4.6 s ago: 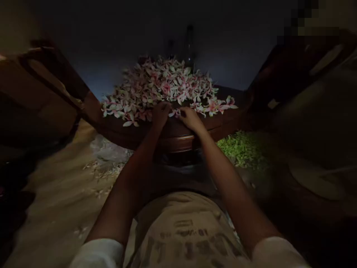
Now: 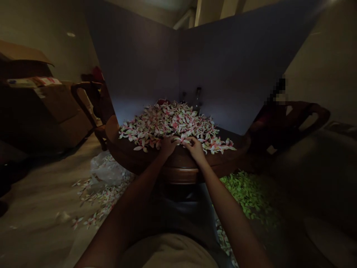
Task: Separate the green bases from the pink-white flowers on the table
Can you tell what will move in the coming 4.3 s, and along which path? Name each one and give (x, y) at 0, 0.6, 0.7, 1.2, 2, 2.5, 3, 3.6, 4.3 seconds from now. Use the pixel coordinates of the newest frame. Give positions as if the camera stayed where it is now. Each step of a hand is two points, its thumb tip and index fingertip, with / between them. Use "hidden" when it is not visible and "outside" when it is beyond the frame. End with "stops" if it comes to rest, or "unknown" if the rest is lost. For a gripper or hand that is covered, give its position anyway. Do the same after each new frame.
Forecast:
pink-white flower: (182, 140) (182, 140) (183, 139) (179, 142) (180, 142) (188, 107) (184, 114) (182, 113) (185, 118)
left hand: (179, 140)/(180, 141) (180, 139)/(180, 140) (180, 139)/(180, 142) (177, 140)/(177, 143) (180, 145)/(179, 147) (185, 106)/(183, 109) (180, 113)/(179, 115) (180, 112)/(177, 118) (185, 119)/(186, 118)
right hand: (183, 143)/(185, 141) (183, 143)/(185, 142) (183, 144)/(185, 142) (180, 146)/(180, 144) (184, 140)/(181, 147) (193, 103)/(189, 107) (189, 114)/(187, 114) (186, 113)/(184, 111) (186, 115)/(186, 116)

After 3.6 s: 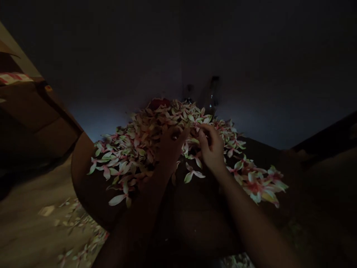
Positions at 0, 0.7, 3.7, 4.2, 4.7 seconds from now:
left hand: (188, 130)/(183, 140) (197, 140)/(198, 137) unknown

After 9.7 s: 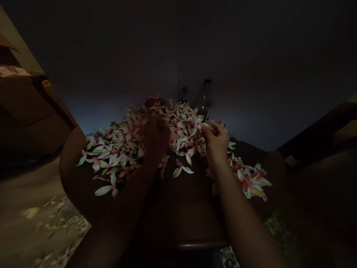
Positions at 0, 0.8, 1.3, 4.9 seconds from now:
pink-white flower: (202, 128) (189, 130) (188, 131) (188, 135)
left hand: (168, 124)/(169, 117) (187, 134)/(188, 133) (185, 134)/(187, 139) unknown
right hand: (202, 125)/(205, 122) (189, 130)/(191, 126) (188, 131)/(189, 127) (190, 131)/(189, 130)

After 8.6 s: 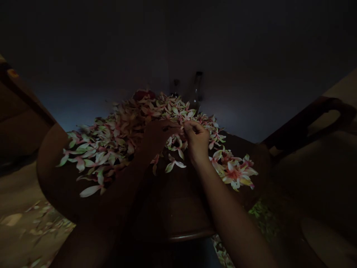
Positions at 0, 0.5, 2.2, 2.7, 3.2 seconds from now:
pink-white flower: (181, 128) (178, 129) (161, 132) (159, 132) (168, 128)
left hand: (178, 126)/(180, 128) (176, 126)/(177, 126) (134, 109)/(139, 121) unknown
right hand: (184, 122)/(184, 125) (179, 125)/(183, 124) (166, 137)/(164, 130) (162, 135)/(163, 130) (172, 133)/(171, 123)

